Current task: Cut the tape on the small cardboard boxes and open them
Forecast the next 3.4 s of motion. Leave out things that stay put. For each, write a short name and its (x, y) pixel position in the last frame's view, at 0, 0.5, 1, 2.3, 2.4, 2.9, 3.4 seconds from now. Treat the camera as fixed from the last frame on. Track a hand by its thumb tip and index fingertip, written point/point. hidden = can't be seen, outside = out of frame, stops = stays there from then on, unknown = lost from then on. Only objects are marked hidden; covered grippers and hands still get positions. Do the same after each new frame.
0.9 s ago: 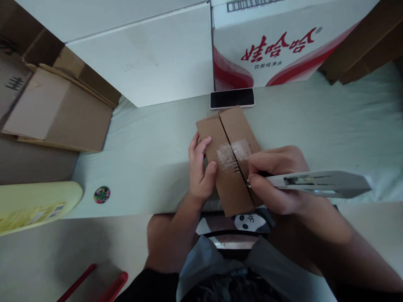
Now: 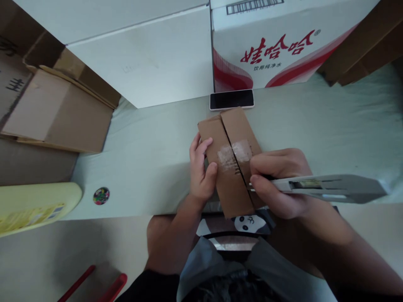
small taped cardboard box: (230, 160) (231, 161) (231, 161) (209, 166) (212, 168) (212, 164) (214, 156)
white utility knife: (320, 187) (316, 185) (313, 184) (258, 138) (256, 139) (265, 142) (282, 148)
left hand: (214, 166)/(210, 140) (215, 167)/(210, 141) (214, 167)/(210, 141) (179, 152)/(170, 155) (183, 154)/(175, 155) (190, 165)/(178, 138) (160, 157)/(151, 140)
right hand: (251, 176)/(279, 188) (249, 176)/(276, 187) (251, 174)/(275, 188) (262, 144)/(254, 139) (260, 144)/(253, 140) (244, 142)/(241, 142) (237, 149)/(234, 133)

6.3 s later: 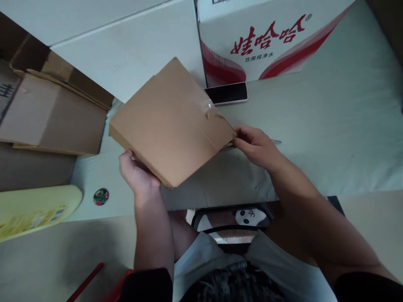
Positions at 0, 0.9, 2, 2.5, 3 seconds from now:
small taped cardboard box: (171, 122) (179, 131) (195, 132) (189, 129) (195, 131)
left hand: (134, 150)/(136, 144) (162, 152)/(158, 153) (198, 156)/(197, 163) (181, 151)/(175, 153) (192, 169)/(186, 169)
right hand: (230, 141)/(226, 141) (200, 167)/(218, 127) (220, 141)/(236, 120) (218, 148)/(225, 120) (220, 145)/(224, 122)

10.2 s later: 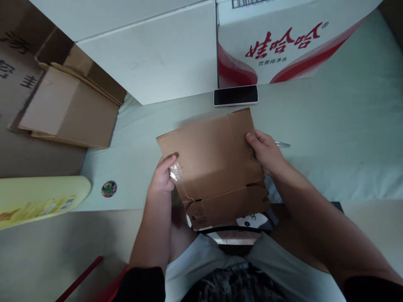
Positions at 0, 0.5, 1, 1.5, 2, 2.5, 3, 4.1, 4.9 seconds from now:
small taped cardboard box: (215, 168) (213, 166) (211, 159) (203, 147) (200, 144) (200, 145) (199, 145) (199, 144) (197, 149)
right hand: (243, 132)/(240, 139) (239, 140)/(238, 141) (240, 139)/(240, 142) (245, 138)/(246, 143) (245, 136)/(244, 143) (244, 135)/(244, 144) (244, 136)/(246, 145) (240, 141)/(241, 148) (241, 141)/(241, 145)

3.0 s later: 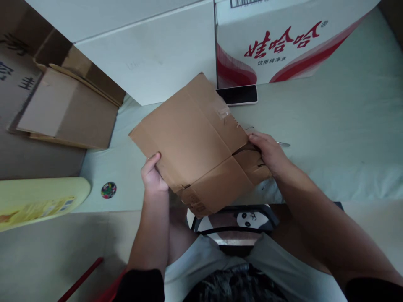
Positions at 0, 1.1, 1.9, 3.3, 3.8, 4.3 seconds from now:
small taped cardboard box: (198, 145) (198, 144) (197, 150) hidden hidden (371, 29)
left hand: (160, 153)/(160, 150) (162, 152)/(161, 148) (161, 147)/(162, 144) (155, 138)/(158, 151) (148, 142)/(154, 163) (138, 149)/(142, 168)

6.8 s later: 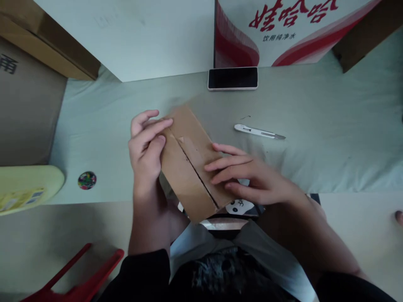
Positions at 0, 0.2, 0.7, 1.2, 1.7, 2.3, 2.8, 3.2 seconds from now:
small taped cardboard box: (195, 164) (194, 163) (175, 162) (163, 116) (210, 113) (200, 118) stops
left hand: (163, 135)/(168, 122) (159, 137)/(166, 124) (120, 137)/(128, 123) unknown
right hand: (225, 189)/(210, 190) (228, 184)/(209, 169) (218, 163)/(205, 144) (215, 175)/(221, 121) (228, 158)/(224, 127) (222, 162)/(210, 145) stops

